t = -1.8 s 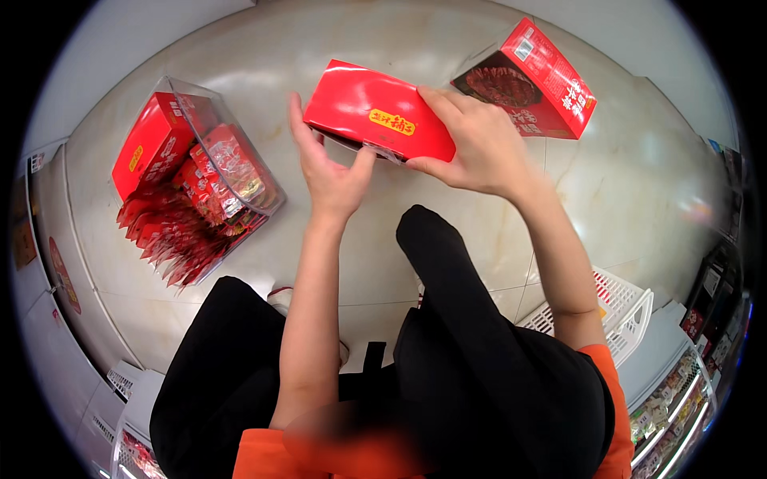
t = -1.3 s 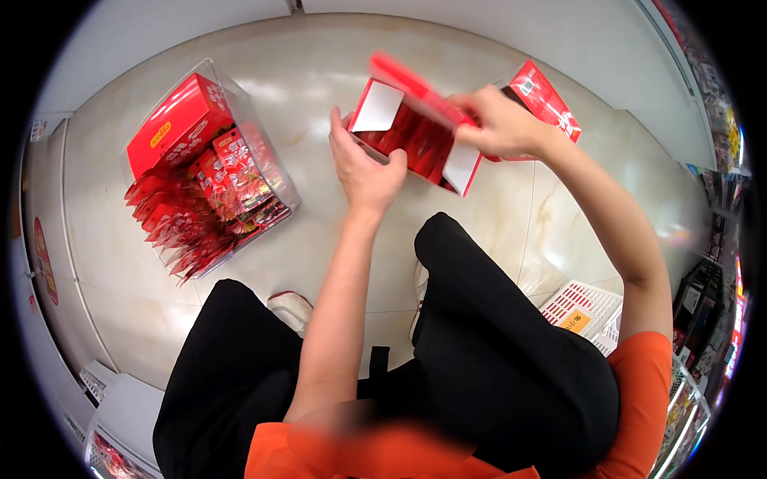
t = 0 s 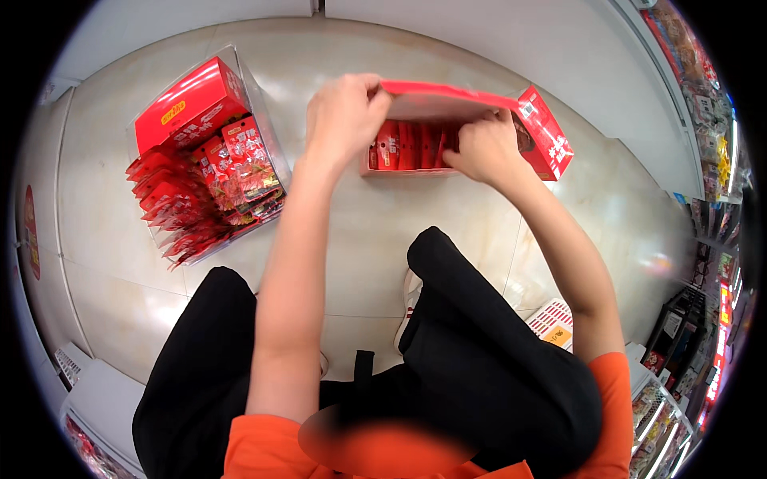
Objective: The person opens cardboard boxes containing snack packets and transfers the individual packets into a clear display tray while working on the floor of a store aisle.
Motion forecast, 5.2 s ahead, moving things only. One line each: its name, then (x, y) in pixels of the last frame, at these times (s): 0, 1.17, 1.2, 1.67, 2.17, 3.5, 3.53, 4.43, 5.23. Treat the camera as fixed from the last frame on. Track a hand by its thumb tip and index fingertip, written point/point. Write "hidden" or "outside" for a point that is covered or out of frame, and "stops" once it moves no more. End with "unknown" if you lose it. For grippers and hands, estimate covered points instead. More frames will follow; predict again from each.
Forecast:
red cardboard snack box with flip lid: (437, 134) (254, 140) stops
bunch of red snack packets: (453, 144) (124, 146) (107, 162) (140, 212) (85, 237) (132, 213) (132, 212) (145, 180) (185, 153)
left hand: (384, 92)/(377, 100) (180, 192)/(169, 111) (160, 195)/(168, 131) (164, 226)/(177, 193) (82, 226)/(100, 197) (145, 213)/(158, 195) (141, 212)/(156, 196) (175, 181)/(166, 150) (168, 132)/(171, 130)
right hand: (456, 145)/(475, 145) (107, 60)/(138, 68) (94, 82)/(122, 87) (185, 169)/(202, 138) (212, 132)/(210, 117) (159, 185)/(169, 166) (159, 180)/(169, 162) (181, 166)/(176, 133) (231, 147)/(237, 139)

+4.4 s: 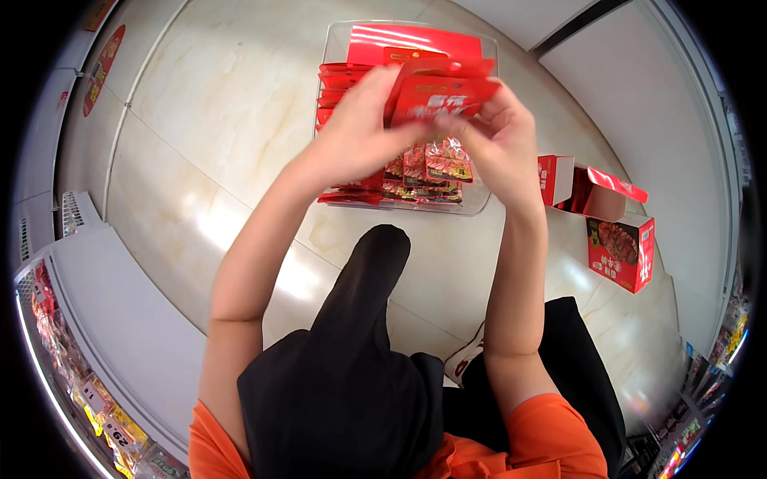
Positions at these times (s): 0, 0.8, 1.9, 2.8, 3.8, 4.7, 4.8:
bunch of red snack packets: (434, 105) (425, 100) (427, 90) (420, 74) stops
bunch of red snack packets: (580, 190) (580, 190) (580, 190) (580, 201) (447, 166) (380, 99) (387, 108)
left hand: (425, 124)/(425, 86) (409, 65)/(401, 63) (401, 86)/(415, 47) (377, 86)/(385, 39) (439, 169)/(469, 148) (386, 89)/(394, 72) (389, 97)/(397, 78)
right hand: (442, 117)/(450, 82) (435, 121)/(443, 117) (429, 130)/(454, 102) (601, 188)/(607, 193) (471, 115)/(494, 84) (463, 122)/(477, 86) (444, 119)/(455, 84)

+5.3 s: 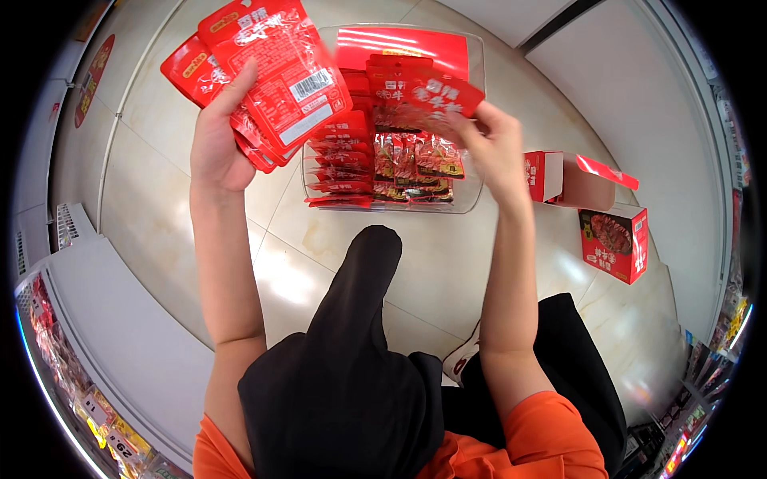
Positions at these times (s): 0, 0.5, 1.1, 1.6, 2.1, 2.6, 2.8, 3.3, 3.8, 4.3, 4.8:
bunch of red snack packets: (266, 84) (281, 85) (306, 91) (369, 122) (375, 126) (375, 134) (371, 124) (381, 116) (299, 106) (298, 111) (359, 135)
left hand: (248, 63)/(268, 53) (261, 65)/(281, 54) (295, 77)/(313, 68) (370, 121)/(374, 97) (405, 121)/(395, 96) (409, 122)/(396, 96) (392, 105)/(382, 81) (422, 149)/(407, 96) (313, 80)/(329, 64) (280, 84)/(294, 76) (372, 124)/(368, 102)
right hand: (451, 114)/(449, 108) (415, 122)/(428, 111) (423, 114)/(446, 100) (438, 122)/(442, 120) (440, 131)/(433, 115) (415, 137)/(412, 120) (441, 114)/(437, 118) (479, 98)/(428, 106) (451, 115)/(455, 108) (407, 119)/(425, 110) (407, 123)/(409, 119)

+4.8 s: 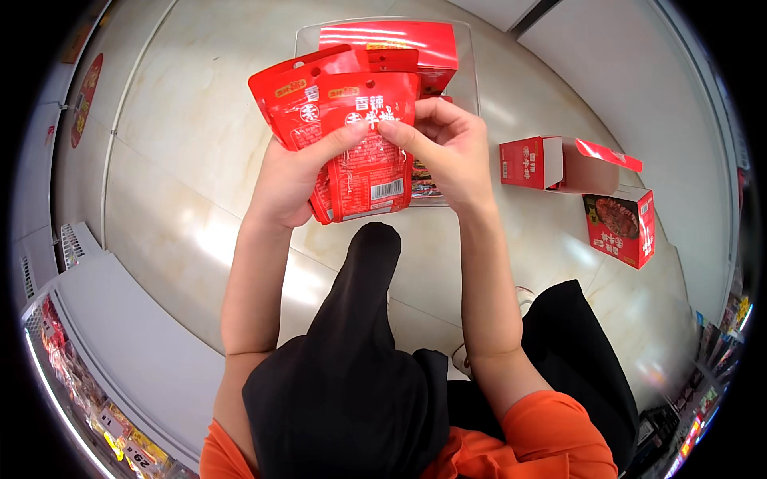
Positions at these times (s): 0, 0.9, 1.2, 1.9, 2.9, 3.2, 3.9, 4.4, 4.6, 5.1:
bunch of red snack packets: (348, 134) (356, 133) (352, 128) (312, 98) (352, 131) (348, 133) (345, 129) (352, 147) (342, 126) (405, 150)
left hand: (356, 123)/(352, 100) (376, 118)/(367, 94) (375, 115)/(361, 89) (355, 97)/(332, 79) (362, 116)/(353, 95) (370, 117)/(359, 102) (330, 79)/(350, 87) (354, 90)/(353, 83) (341, 87)/(340, 81) (380, 144)/(387, 138)
right hand: (393, 118)/(396, 113) (411, 119)/(411, 98) (438, 152)/(396, 110) (378, 148)/(410, 110) (410, 109)/(415, 101) (395, 123)/(389, 115) (510, 111)/(492, 95) (498, 155)/(498, 127) (473, 167)/(482, 96) (398, 106)/(387, 93)

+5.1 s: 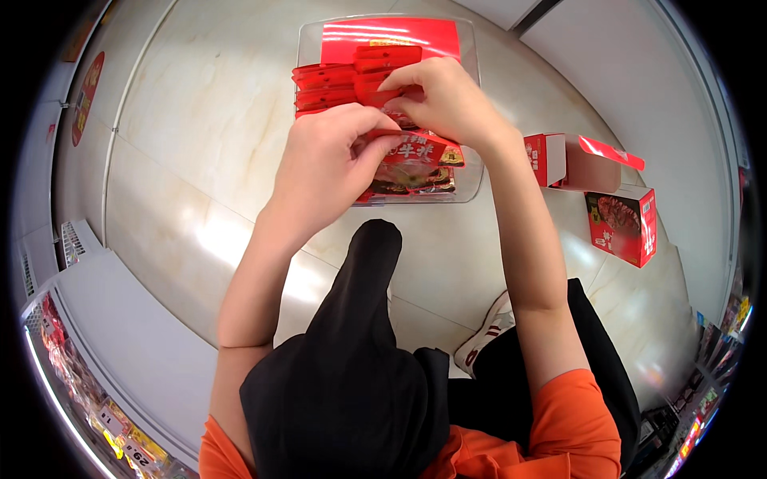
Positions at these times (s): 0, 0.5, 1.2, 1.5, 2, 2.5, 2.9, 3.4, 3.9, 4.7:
bunch of red snack packets: (407, 146) (395, 110) (389, 78) stops
bunch of red snack packets: hidden hidden hidden (569, 169) (561, 166) (619, 222) (434, 168) (394, 131) (406, 139) (344, 100)
left hand: (382, 140)/(389, 134) (368, 109)/(370, 104) (373, 116)/(369, 83) (357, 104)/(353, 84) (340, 109)/(336, 88) (449, 189)/(468, 105) (429, 157)/(462, 149) (420, 128)/(410, 105) (426, 141)/(409, 108) (359, 95)/(347, 69)
right hand: (400, 103)/(389, 89) (413, 120)/(434, 70) (411, 141)/(454, 105) (610, 166)/(608, 165) (561, 165)/(566, 164) (647, 227)/(653, 201) (485, 156)/(483, 127) (469, 139)/(475, 113) (453, 128)/(446, 106) (439, 128)/(436, 120)

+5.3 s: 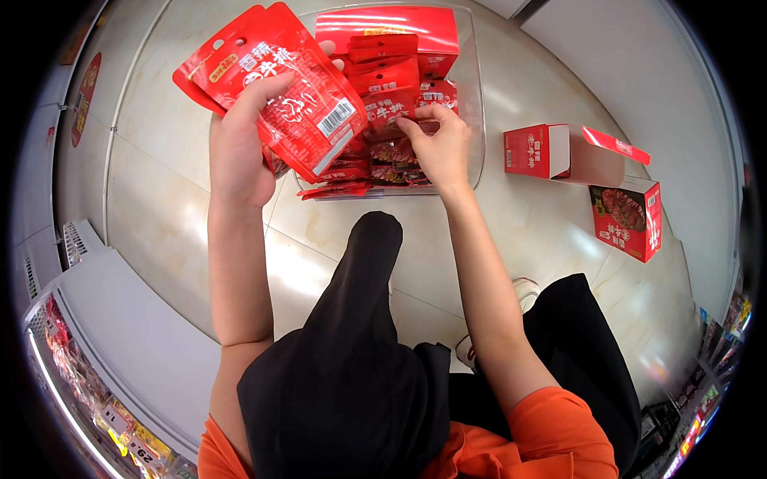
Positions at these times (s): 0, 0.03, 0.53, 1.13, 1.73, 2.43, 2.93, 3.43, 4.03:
bunch of red snack packets: (282, 90) (283, 90) (352, 112) (366, 125) (399, 134) (347, 118) (419, 131) (385, 134) (389, 126)
left hand: (281, 71)/(304, 49) (278, 71)/(303, 50) (358, 91)/(358, 78) (389, 121)/(369, 89) (404, 121)/(404, 105) (340, 64)/(348, 66) (406, 115)/(415, 121) (358, 130)/(358, 120) (363, 127)/(378, 80)
right hand: (403, 120)/(413, 117) (403, 118)/(415, 116) (403, 111)/(412, 103) (402, 126)/(399, 111) (459, 130)/(457, 80) (635, 133)/(541, 56) (422, 146)/(423, 111) (398, 146)/(411, 120) (392, 151)/(427, 109)

